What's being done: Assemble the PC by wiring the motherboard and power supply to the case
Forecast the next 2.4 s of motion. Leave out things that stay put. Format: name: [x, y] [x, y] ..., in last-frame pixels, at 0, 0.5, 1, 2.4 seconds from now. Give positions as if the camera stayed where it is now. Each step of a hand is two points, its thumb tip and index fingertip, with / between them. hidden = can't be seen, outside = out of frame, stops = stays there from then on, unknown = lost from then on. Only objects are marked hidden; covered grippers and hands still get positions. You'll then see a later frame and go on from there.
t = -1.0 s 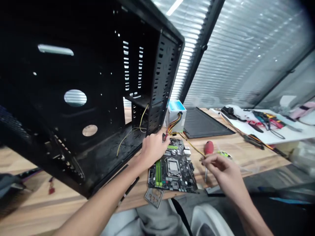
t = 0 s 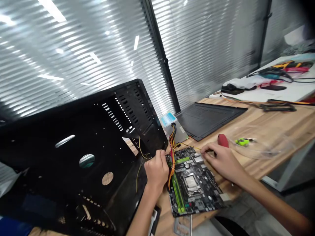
left hand: [161, 154]/[165, 156] [156, 154]/[159, 154] unknown

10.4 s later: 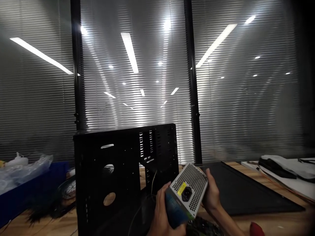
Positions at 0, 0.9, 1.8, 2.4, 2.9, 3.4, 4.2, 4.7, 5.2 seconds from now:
grey power supply unit: [186, 194] [194, 195] [199, 191] [224, 187] hidden hidden [246, 210] [241, 210] [240, 211]
multicolored power cable bundle: hidden hidden [175, 231] [188, 219] [189, 218] [195, 218] [198, 219] [197, 213] [195, 208]
left hand: [181, 218]/[168, 184] [194, 231]/[175, 190] [164, 189]/[167, 184] [172, 199]/[172, 205] [178, 209]/[174, 215] [174, 206]/[175, 208] [219, 216]/[212, 214] unknown
right hand: [205, 169]/[192, 167] [210, 170]/[199, 173] [216, 167]/[200, 166] [246, 163]/[238, 165] unknown

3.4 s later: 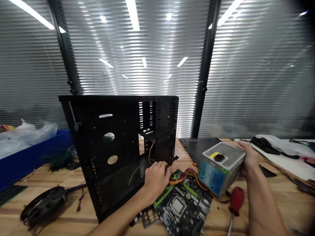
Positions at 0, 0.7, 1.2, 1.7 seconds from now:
multicolored power cable bundle: [183, 176] [185, 177] [185, 174] [184, 170]
left hand: [167, 168]/[167, 169] [203, 176]/[197, 174] unknown

